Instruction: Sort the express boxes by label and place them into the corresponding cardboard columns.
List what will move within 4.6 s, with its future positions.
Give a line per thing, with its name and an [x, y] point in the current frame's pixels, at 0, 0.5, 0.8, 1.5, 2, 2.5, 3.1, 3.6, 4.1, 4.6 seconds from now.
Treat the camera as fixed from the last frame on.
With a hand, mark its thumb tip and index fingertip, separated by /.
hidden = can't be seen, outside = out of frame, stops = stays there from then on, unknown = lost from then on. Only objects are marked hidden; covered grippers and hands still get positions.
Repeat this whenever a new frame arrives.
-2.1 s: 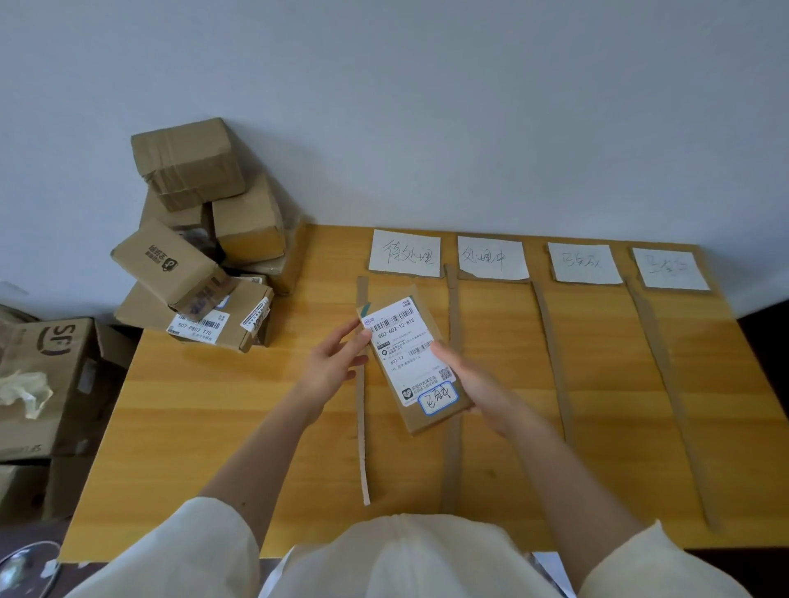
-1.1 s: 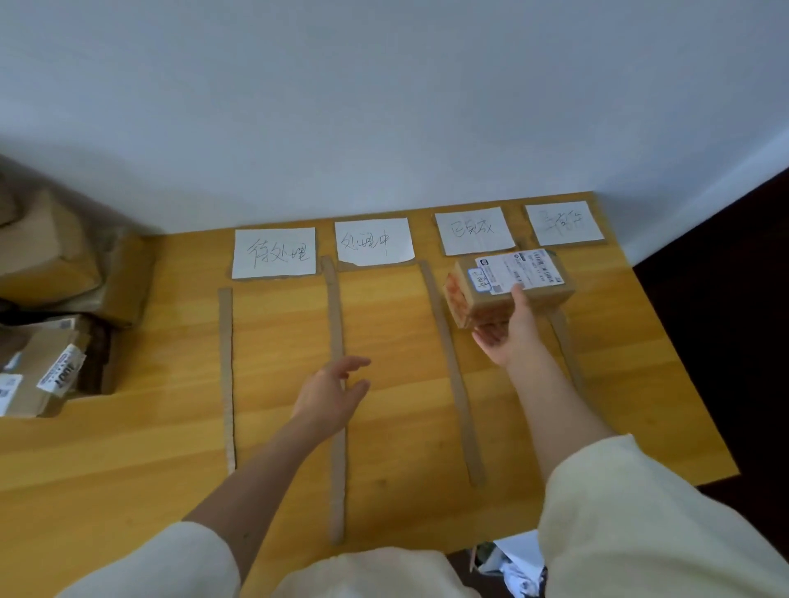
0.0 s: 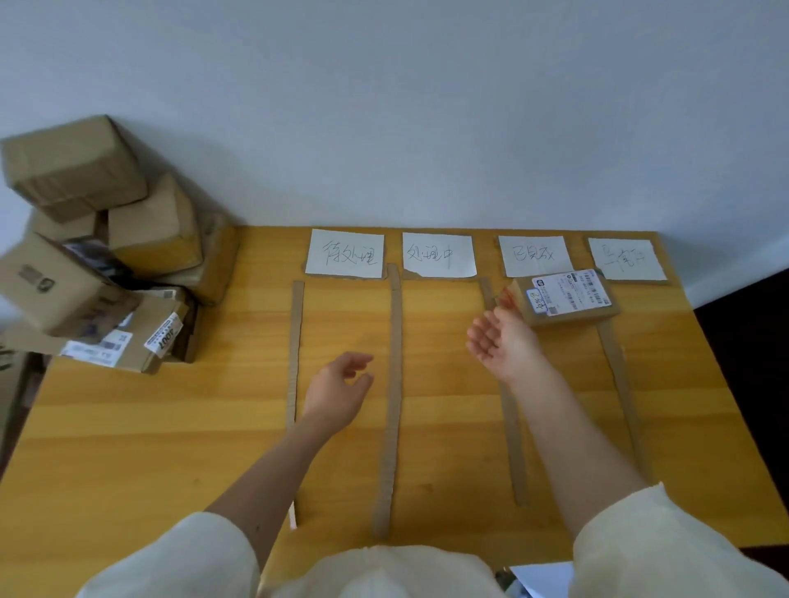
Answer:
small cardboard box with purple-printed tape: [64, 290] [64, 290] [64, 290] [74, 285] [184, 332] [219, 363] [255, 363] [295, 366] [315, 373] [343, 390]
flat cardboard mailer box: [105, 335] [105, 335] [105, 335] [110, 350] [180, 395] [211, 444] [211, 440] [206, 434] stops
left hand: [369, 368]/[371, 356] [155, 391]/[143, 389] [56, 380]/[65, 389] [87, 358]/[92, 359] [121, 423]/[134, 407] [156, 466]/[167, 446] [158, 438]/[154, 423] [223, 361]/[253, 357] [258, 362]/[284, 360] [302, 360]/[315, 360]
right hand: [490, 312]/[478, 316] [234, 334]/[242, 339] [160, 326]/[189, 330] [29, 338]/[92, 265] [147, 363]/[225, 336] [225, 382]/[241, 383] [278, 369]/[276, 378] [345, 361]/[297, 390] [365, 367]/[327, 389] [362, 393]/[361, 401]

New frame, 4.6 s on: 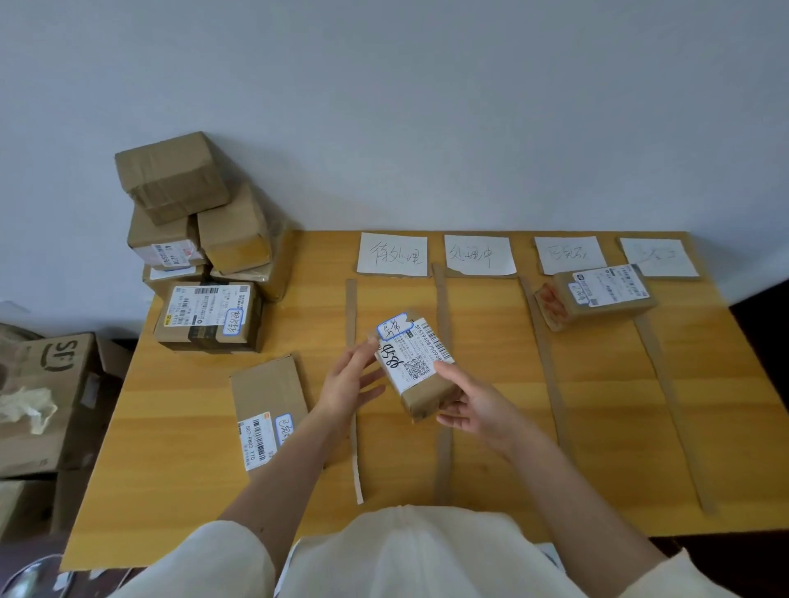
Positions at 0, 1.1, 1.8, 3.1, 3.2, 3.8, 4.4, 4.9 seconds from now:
small cardboard box with purple-printed tape: [415, 365] [695, 342] [699, 298] [689, 292] stops
flat cardboard mailer box: [272, 412] [272, 412] [272, 412] [272, 412] [272, 412] [272, 412] [282, 418] [307, 401]
left hand: [376, 340]/[380, 344] [545, 371]/[531, 354] [544, 362]/[524, 335] [350, 384]/[346, 371] [312, 398]/[307, 382] [239, 442]/[227, 428] [247, 445]/[241, 429] [278, 424]/[270, 414]
right hand: [431, 368]/[427, 378] [736, 344]/[707, 345] [714, 286]/[692, 305] [406, 352]/[403, 360] [367, 365]/[366, 374] [312, 408]/[312, 411] [298, 432]/[313, 418] [330, 419]/[333, 394]

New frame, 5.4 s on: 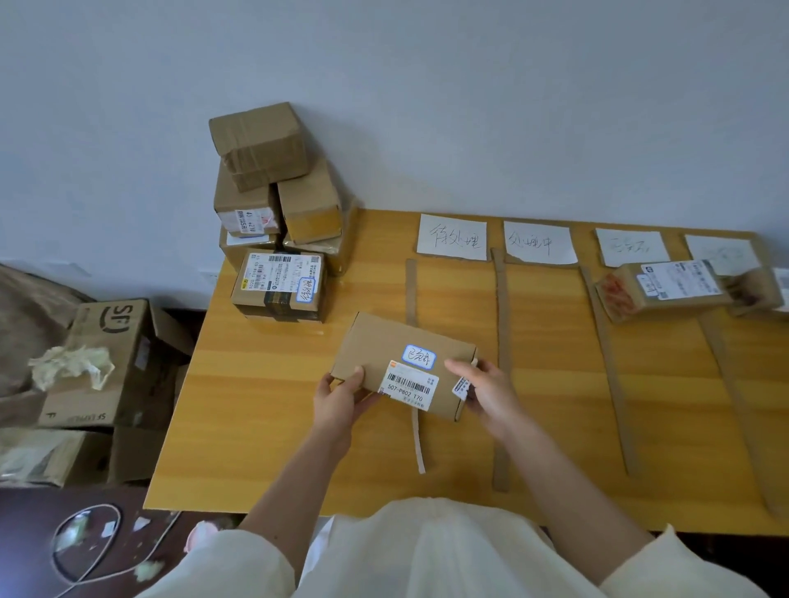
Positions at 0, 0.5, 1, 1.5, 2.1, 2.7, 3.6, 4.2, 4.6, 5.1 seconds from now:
flat cardboard mailer box: [404, 366] [433, 351] [552, 351] [710, 380] [695, 374] [672, 358] stops
left hand: [363, 372]/[350, 368] [378, 363]/[372, 365] [449, 363]/[442, 355] [574, 381]/[562, 369] [593, 400]/[573, 379] [594, 397]/[572, 379] [584, 388]/[567, 374] [418, 370]/[418, 360] [318, 375]/[314, 364] [253, 324]/[228, 317]
right hand: [444, 366]/[448, 358] [466, 377]/[471, 363] [596, 372]/[594, 364] [763, 384]/[756, 385] [731, 357]/[718, 362] [710, 366]/[695, 373] [681, 380]/[673, 383] [492, 351]/[493, 366] [383, 336]/[383, 347] [320, 278]/[312, 257]

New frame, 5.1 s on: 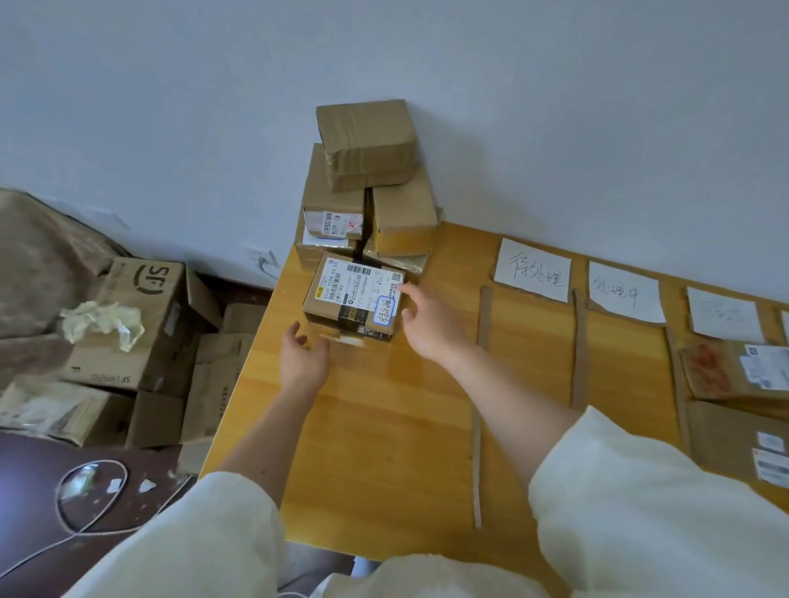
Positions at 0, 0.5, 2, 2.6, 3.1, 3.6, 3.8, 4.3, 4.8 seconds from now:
cardboard box with black tape: [354, 297] [362, 316] [419, 369] [559, 340] [581, 304] [582, 306] [562, 302] stops
left hand: [322, 337]/[294, 322] [325, 355]/[312, 333] [373, 374]/[384, 374] [427, 364]/[423, 353] [409, 358]/[399, 337] [412, 358]/[400, 341] [411, 360]/[401, 342] [380, 320]/[363, 303] [306, 148]/[286, 162]
right hand: [409, 305]/[400, 278] [400, 330]/[397, 315] [437, 379]/[449, 382] [540, 360]/[534, 368] [539, 312]/[538, 329] [532, 323]/[527, 336] [534, 323]/[526, 340] [481, 285]/[476, 300] [423, 135]/[436, 163]

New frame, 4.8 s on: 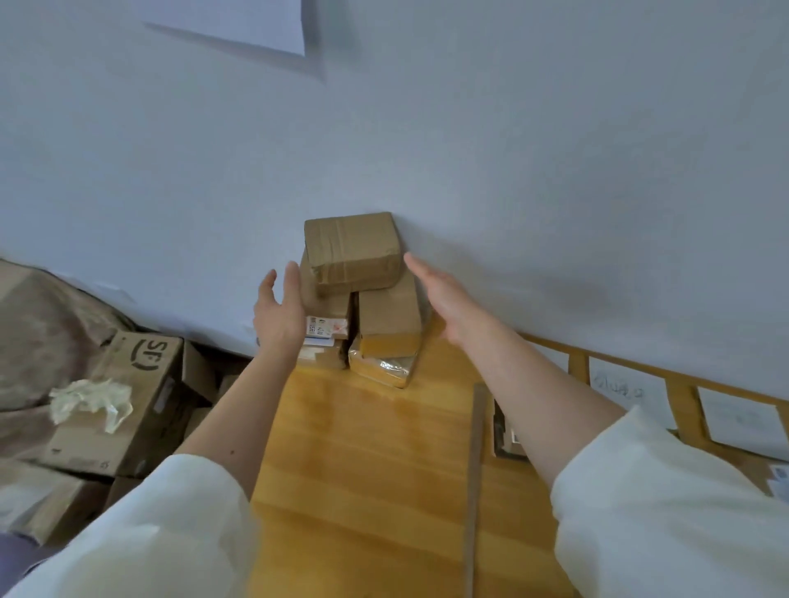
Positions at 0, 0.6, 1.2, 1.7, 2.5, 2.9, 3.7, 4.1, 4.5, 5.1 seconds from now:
cardboard box with wrinkled clear tape: [354, 252] [358, 258] [354, 402] [350, 465] [436, 440] [481, 465] [558, 502] [648, 541] [774, 576] outside
cardboard box with yellow-taped end: [390, 318] [396, 324] [399, 464] [400, 497] stops
cardboard box with pink-white end label: [324, 308] [336, 316] [326, 462] [326, 513] [329, 476] stops
left hand: [288, 265]/[273, 271] [310, 257]/[310, 293] [289, 401]/[303, 397] [278, 484]/[281, 477] [376, 530]/[377, 501] [380, 536]/[379, 500] [458, 533]/[447, 495] [674, 585]/[651, 571] outside outside
right hand: [403, 253]/[421, 269] [396, 237]/[420, 281] [406, 407]/[411, 407] [396, 460]/[438, 440] [481, 465]/[430, 448] [546, 524]/[443, 478] [668, 569]/[561, 534] outside outside outside

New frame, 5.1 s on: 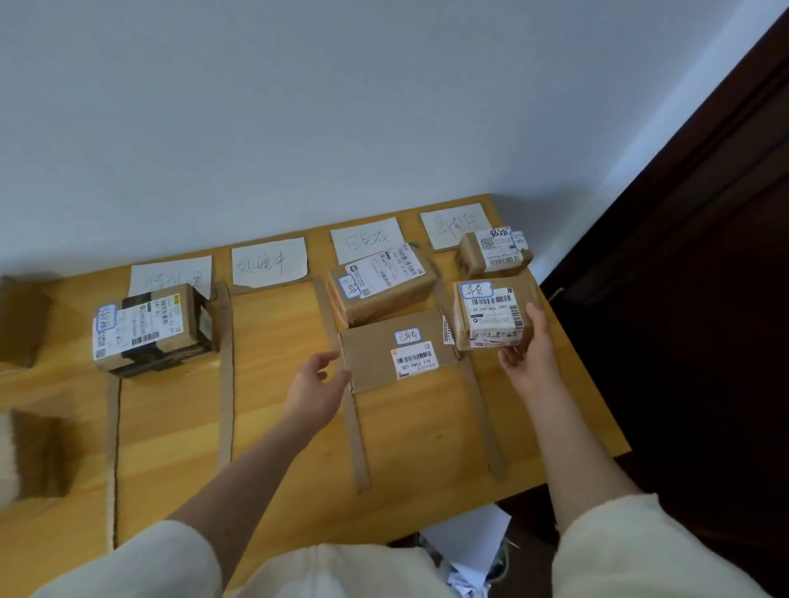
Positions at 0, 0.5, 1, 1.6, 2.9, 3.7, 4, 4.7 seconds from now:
cardboard box with wrinkled clear tape: [494, 312] [507, 308] [514, 306] stops
cardboard box with yellow-taped end: [30, 456] [30, 456] [30, 456] [30, 456] [22, 451] outside outside [20, 421]
left hand: [348, 364]/[338, 351] [342, 367]/[333, 355] [326, 375]/[319, 363] [174, 425]/[170, 414] outside outside outside outside
right hand: [523, 307]/[507, 321] [533, 289]/[529, 312] [514, 316]/[518, 326] [237, 381]/[240, 389] outside outside outside outside

